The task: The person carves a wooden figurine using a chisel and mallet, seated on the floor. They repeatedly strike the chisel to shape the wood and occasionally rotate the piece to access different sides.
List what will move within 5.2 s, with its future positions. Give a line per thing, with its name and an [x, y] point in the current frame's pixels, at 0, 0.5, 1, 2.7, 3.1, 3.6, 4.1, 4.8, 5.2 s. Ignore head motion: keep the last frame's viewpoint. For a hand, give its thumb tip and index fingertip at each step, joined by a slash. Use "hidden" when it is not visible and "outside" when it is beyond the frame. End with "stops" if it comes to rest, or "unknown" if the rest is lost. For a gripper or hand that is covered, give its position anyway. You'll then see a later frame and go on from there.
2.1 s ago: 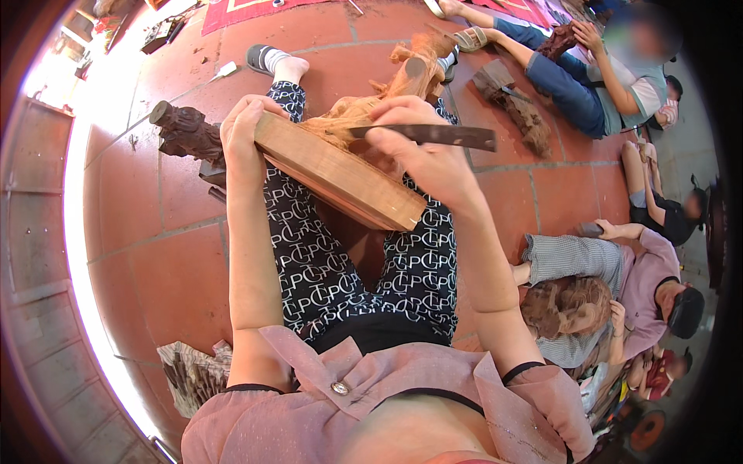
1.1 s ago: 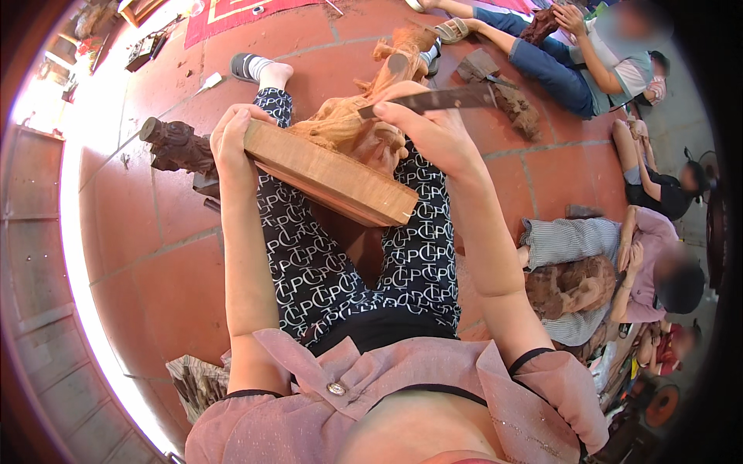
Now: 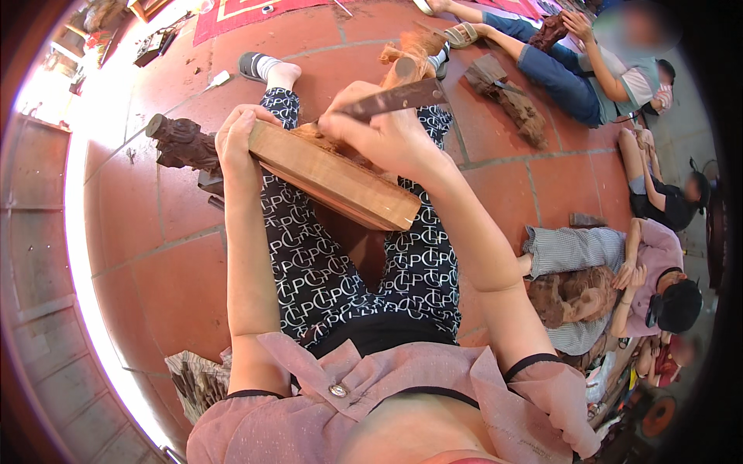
light wooden figurine on a block base: [346, 148] [350, 136] [347, 148] [348, 143] [348, 141] [355, 138] [349, 139] [359, 135] [360, 136]
flat dark metal chisel blade: [385, 102] [416, 83] [387, 129] [416, 137] [413, 130] [445, 133] [423, 138] [441, 131] [442, 127]
right hand: [334, 114]/[341, 118] [358, 97]/[363, 101] [341, 130]/[344, 126] [372, 134]/[369, 131] [371, 124]/[365, 122] [404, 125]/[401, 123] [380, 134]/[376, 134] [409, 123]/[400, 124] [412, 120]/[402, 122]

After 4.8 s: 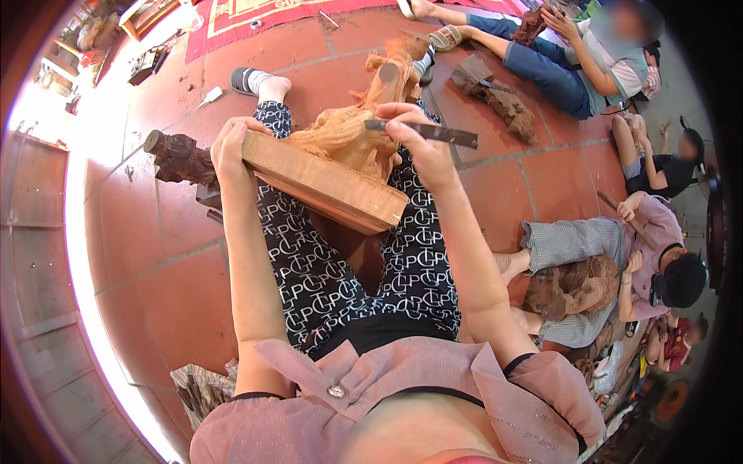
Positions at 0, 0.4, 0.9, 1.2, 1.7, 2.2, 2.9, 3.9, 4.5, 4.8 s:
light wooden figurine on a block base: [345, 142] [346, 142] [339, 144] [340, 143] [343, 144] [334, 154] [347, 136] [347, 152] [352, 150] [355, 141]
flat dark metal chisel blade: [423, 131] [424, 127] [411, 138] [411, 138] [421, 136] [388, 141] [409, 129] [444, 198] [439, 215] [483, 286]
left hand: [238, 126]/[257, 127] [236, 128]/[256, 128] [232, 129]/[255, 128] [233, 129]/[254, 128] [234, 129]/[255, 127] [233, 129]/[253, 129] [236, 132]/[255, 135] [238, 119]/[258, 121] [241, 108]/[261, 112] [235, 111]/[255, 114]
right hand: [391, 126]/[383, 128] [395, 123]/[385, 126] [375, 138]/[368, 136] [375, 140]/[366, 137] [388, 132]/[378, 133] [344, 149]/[344, 146] [362, 136]/[357, 126] [420, 229]/[424, 232] [443, 259]/[437, 252] [509, 274]/[506, 274]

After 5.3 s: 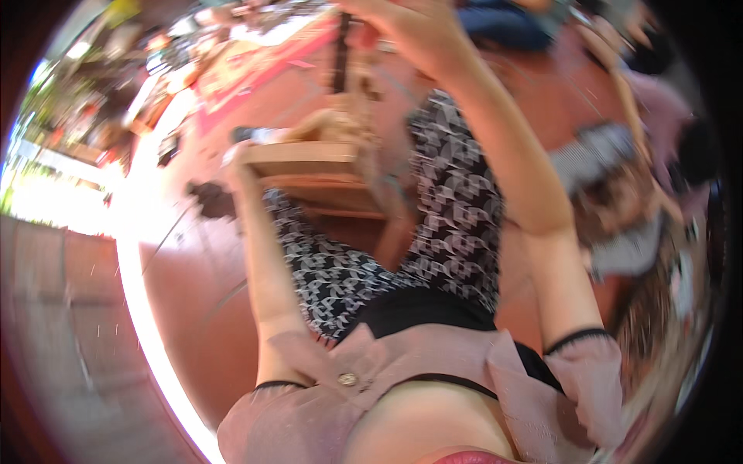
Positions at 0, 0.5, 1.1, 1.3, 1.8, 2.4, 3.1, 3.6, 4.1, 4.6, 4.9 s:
light wooden figurine on a block base: [323, 145] [344, 158] [346, 156] [343, 160] [335, 153] [332, 138] [382, 105] [339, 138] [345, 145] [341, 141] [339, 145]
flat dark metal chisel blade: [341, 52] [329, 72] [314, 78] [322, 79] [344, 70] [378, 51] [324, 13] [318, 38] [361, 65] [370, 82] [366, 85]
left hand: [241, 147]/[252, 145] [261, 143]/[274, 144] [258, 141]/[274, 138] [255, 142]/[272, 138] [255, 138]/[263, 141] [294, 119]/[297, 113] [359, 80]/[359, 79] [325, 128]/[326, 113] [346, 127]/[334, 118] [344, 130]/[332, 124] [340, 132]/[335, 125]
right hand: outside [314, 46]/[321, 45] [307, 90]/[314, 87] [312, 91]/[316, 91] [334, 82]/[337, 81] [364, 63]/[364, 60] [310, 18]/[316, 16] [307, 48]/[313, 47] [353, 61]/[350, 66] [357, 85]/[357, 83] [352, 88]/[352, 87]

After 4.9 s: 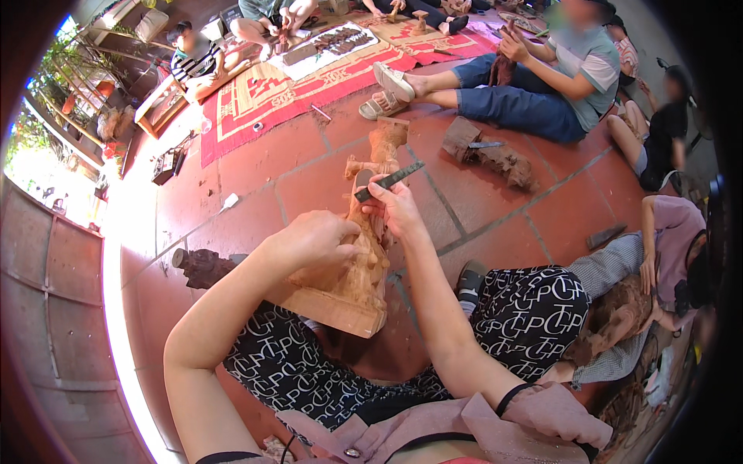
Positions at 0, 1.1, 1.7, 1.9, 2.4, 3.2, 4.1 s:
light wooden figurine on a block base: [351, 258] [338, 260] stops
flat dark metal chisel blade: [390, 181] [379, 186] [379, 179] [393, 172] [372, 182] [397, 177] [396, 182]
left hand: [356, 252]/[349, 235] [313, 229]/[309, 235] [315, 245]/[313, 236] [316, 245]/[311, 237] [316, 240]/[311, 235] stops
right hand: [373, 183]/[374, 179] [363, 194]/[366, 194] [364, 192]/[367, 187] [367, 187]/[371, 183] [356, 195]/[363, 192] [372, 190]/[375, 191] [372, 195]/[375, 198]

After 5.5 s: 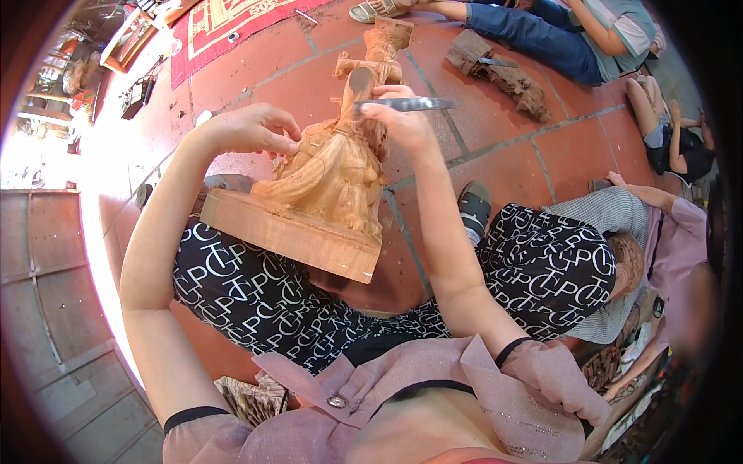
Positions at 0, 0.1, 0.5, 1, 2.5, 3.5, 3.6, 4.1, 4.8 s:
flat dark metal chisel blade: [404, 104] [392, 109] [391, 111] [391, 122] [395, 122] [434, 112] [431, 112] [404, 113] [412, 108]
left hand: [297, 151]/[296, 143] [297, 149]/[296, 142] [295, 146]/[294, 140] [296, 149]/[295, 137] [289, 143]/[289, 133] [283, 146]/[285, 133] [282, 146]/[285, 133] [279, 146]/[282, 135] [276, 144]/[281, 133]
right hand: [365, 111]/[371, 113] [355, 114]/[367, 115] [355, 111]/[359, 115] [360, 115]/[365, 127] [365, 117]/[367, 125] [407, 100]/[405, 106] [402, 101]/[401, 107] [370, 118]/[375, 103] [388, 106]/[384, 103]

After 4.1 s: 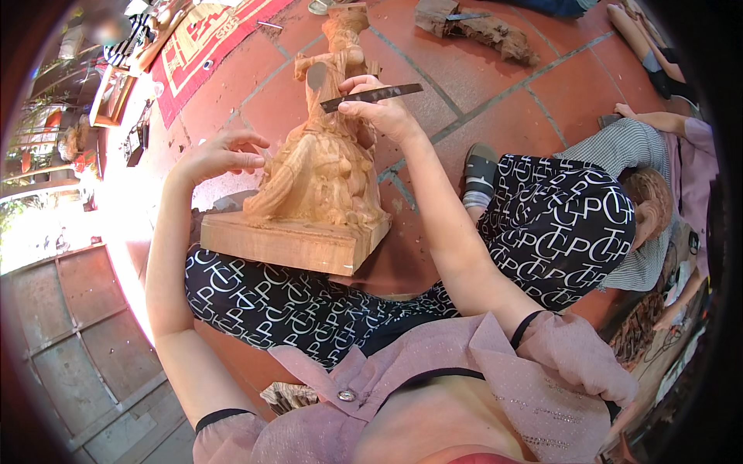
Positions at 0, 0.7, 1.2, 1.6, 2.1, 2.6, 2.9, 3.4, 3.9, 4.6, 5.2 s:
light wooden figurine on a block base: [316, 172] [314, 170] [314, 167] [328, 161] [321, 163] [317, 162] [319, 162] [318, 165] [325, 162] [324, 164] [330, 165]
flat dark metal chisel blade: [373, 95] [382, 87] [380, 85] [372, 75] [358, 80] [348, 73] [364, 68] [351, 86] [385, 71] [346, 74] [377, 74]
left hand: [261, 160]/[265, 149] [259, 160]/[263, 147] [298, 139]/[301, 120] [349, 199]/[352, 166] [348, 198]/[354, 171] [349, 200]/[356, 175] [347, 200]/[356, 175] [345, 201]/[355, 174] stops
right hand: [340, 109]/[343, 93] [356, 92]/[353, 90] [355, 78]/[353, 78] [344, 72]/[346, 69] [337, 76]/[344, 73] [332, 73]/[342, 72] [338, 74]/[348, 74] [335, 88]/[343, 86] [353, 68]/[357, 70] [330, 77]/[338, 73] [349, 70]/[351, 69]

